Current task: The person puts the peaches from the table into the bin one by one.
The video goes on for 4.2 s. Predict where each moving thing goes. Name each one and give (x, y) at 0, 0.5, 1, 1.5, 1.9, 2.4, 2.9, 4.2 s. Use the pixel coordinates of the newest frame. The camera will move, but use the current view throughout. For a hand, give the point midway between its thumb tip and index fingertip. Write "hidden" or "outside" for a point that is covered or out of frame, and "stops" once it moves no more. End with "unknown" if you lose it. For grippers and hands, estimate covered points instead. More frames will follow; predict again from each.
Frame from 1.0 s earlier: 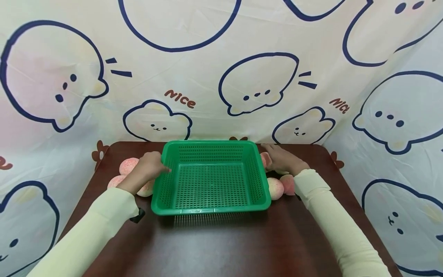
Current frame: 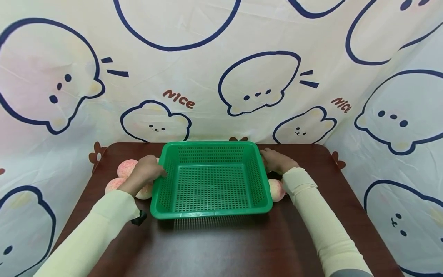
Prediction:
pink peach: hidden hidden hidden (269, 152) (268, 143) (252, 141) (239, 138) (209, 143)
right hand: (254, 164) (254, 163) (253, 161) (260, 152) (257, 143) (241, 141) (230, 140) (200, 146)

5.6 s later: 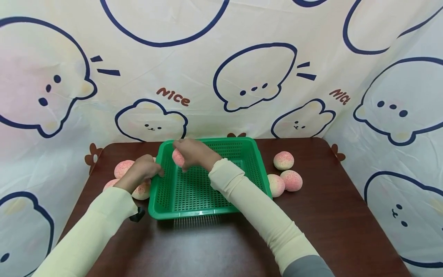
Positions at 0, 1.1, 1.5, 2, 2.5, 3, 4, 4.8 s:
pink peach: (181, 157) (178, 165) stops
right hand: (174, 161) (171, 168) (171, 169) (171, 170) (172, 171) (171, 170) (196, 150) (254, 157)

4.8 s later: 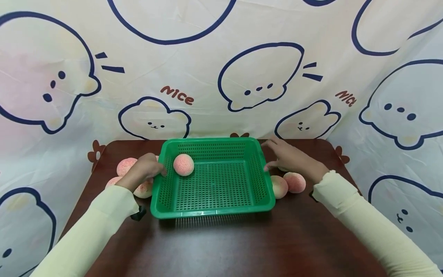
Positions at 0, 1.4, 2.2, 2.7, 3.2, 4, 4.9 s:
pale yellow and pink peach: (278, 187) (278, 188) (278, 188) (278, 178) (280, 163) (265, 148) (243, 144)
right hand: (257, 158) (267, 189) (268, 190) (269, 181) (273, 164) (258, 151) (235, 149)

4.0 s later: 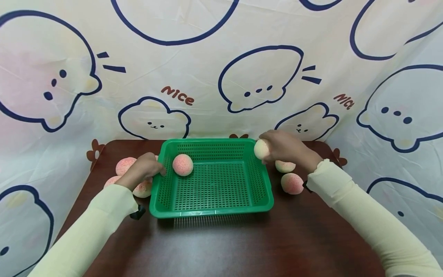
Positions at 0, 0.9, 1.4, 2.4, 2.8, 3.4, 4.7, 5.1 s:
pale yellow and pink peach: (264, 149) (243, 145) (234, 144) (218, 148) (212, 150) (209, 153) (202, 163) (202, 164)
right hand: (257, 151) (234, 150) (226, 149) (210, 151) (205, 154) (201, 156) (194, 165) (194, 166)

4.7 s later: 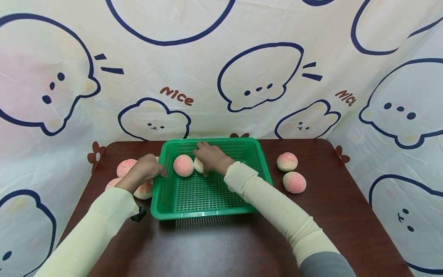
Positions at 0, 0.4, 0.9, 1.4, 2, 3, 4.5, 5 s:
right hand: (195, 166) (195, 167) (195, 168) (195, 168) (195, 165) (268, 136) (277, 162) (279, 160)

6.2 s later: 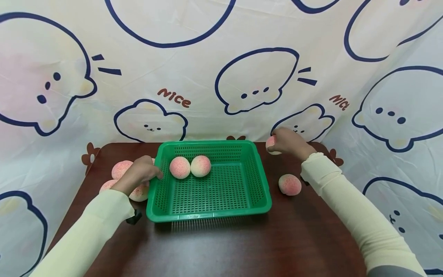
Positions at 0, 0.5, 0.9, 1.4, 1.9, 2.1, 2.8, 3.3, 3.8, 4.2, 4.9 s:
pink-topped yellowish peach: (275, 145) (268, 141) (261, 139) (249, 140) (239, 145) (235, 147) (226, 152) (223, 157) (221, 161) (220, 163) (220, 166)
right hand: (267, 146) (259, 138) (250, 135) (238, 137) (229, 143) (225, 146) (216, 153) (213, 158) (210, 162) (210, 165) (209, 168)

